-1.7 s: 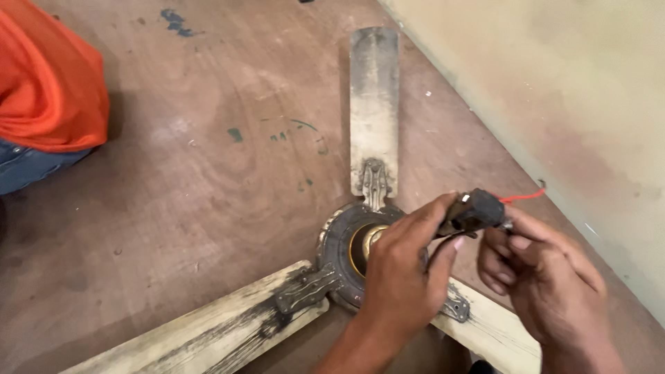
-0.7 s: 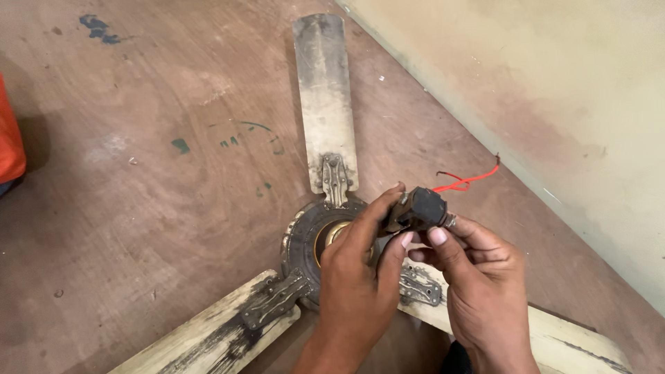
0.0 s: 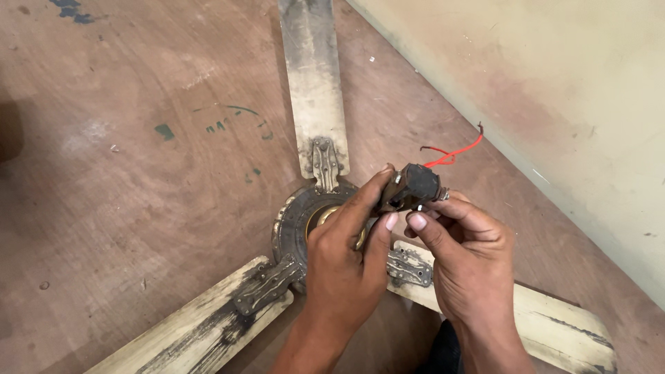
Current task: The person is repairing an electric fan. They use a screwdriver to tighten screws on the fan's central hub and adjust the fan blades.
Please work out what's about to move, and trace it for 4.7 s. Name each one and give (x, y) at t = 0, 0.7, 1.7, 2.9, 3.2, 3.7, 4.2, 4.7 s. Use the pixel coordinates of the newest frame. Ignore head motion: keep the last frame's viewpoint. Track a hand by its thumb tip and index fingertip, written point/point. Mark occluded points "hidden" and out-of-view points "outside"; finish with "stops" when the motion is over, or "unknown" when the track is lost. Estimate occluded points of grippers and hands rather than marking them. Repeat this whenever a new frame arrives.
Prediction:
left hand: (391, 216)/(384, 170) (386, 215)/(382, 168) (385, 211)/(378, 167) (372, 208)/(368, 192) (367, 203)/(369, 189) (370, 208)/(369, 190) stops
right hand: (417, 219)/(420, 199) (450, 189)/(418, 211) (411, 214)/(430, 186) (414, 205)/(403, 217) (408, 221)/(407, 204) (409, 221)/(407, 213) (412, 220)/(411, 209) (411, 213)/(402, 216)

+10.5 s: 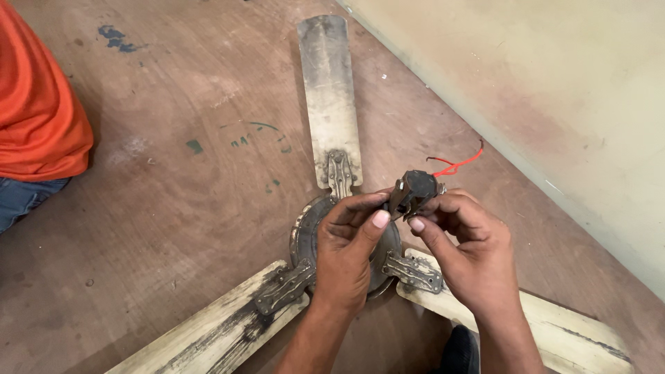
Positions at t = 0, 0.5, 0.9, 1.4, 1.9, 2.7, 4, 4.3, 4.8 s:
black fan downrod shackle with red wires: (414, 192) (415, 194) (413, 193) (409, 191) (410, 188) (408, 193) (411, 182) (411, 184) (412, 177)
right hand: (416, 224)/(423, 211) (414, 223)/(419, 216) (414, 221)/(414, 213) (411, 224)/(417, 214) (413, 221)/(416, 212) (410, 221)/(410, 209) (419, 211)/(414, 200) (408, 219)/(411, 212) (413, 215)/(415, 211)

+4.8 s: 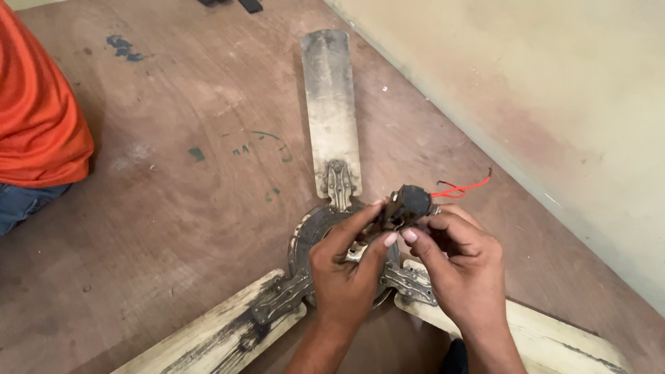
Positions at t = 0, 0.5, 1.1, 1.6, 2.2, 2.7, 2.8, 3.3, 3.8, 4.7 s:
black fan downrod shackle with red wires: (408, 206) (383, 214) (374, 208) (398, 202) (433, 279) stops
red-handled screwdriver: hidden hidden hidden hidden hidden hidden hidden outside (425, 305) (346, 271)
left hand: (388, 238)/(377, 208) (390, 232)/(386, 207) (383, 227)/(383, 205) (380, 227)/(377, 206) (338, 286)/(333, 261) outside outside outside (362, 344)/(354, 293) (342, 289)/(339, 265)
right hand: (410, 233)/(413, 229) (418, 229)/(414, 225) (409, 225)/(414, 213) (406, 227)/(407, 216) (500, 310)/(503, 291) unknown

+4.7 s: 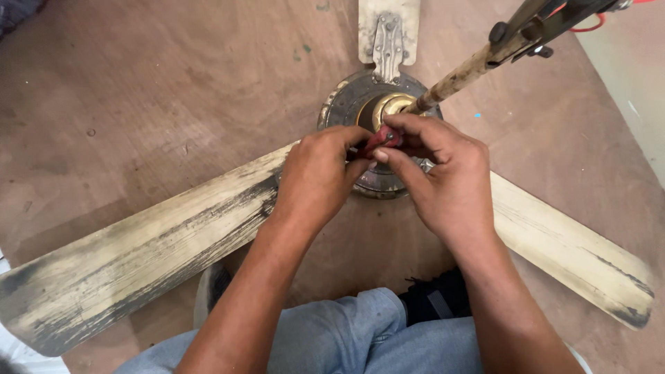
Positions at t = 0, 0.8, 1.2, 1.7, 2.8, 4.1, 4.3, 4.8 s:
right hand: (383, 150)/(387, 118) (385, 148)/(379, 115) (378, 150)/(374, 115) (365, 155)/(370, 123) (373, 148)/(383, 121) (368, 150)/(372, 127) (367, 147)/(371, 123) (369, 153)/(368, 121)

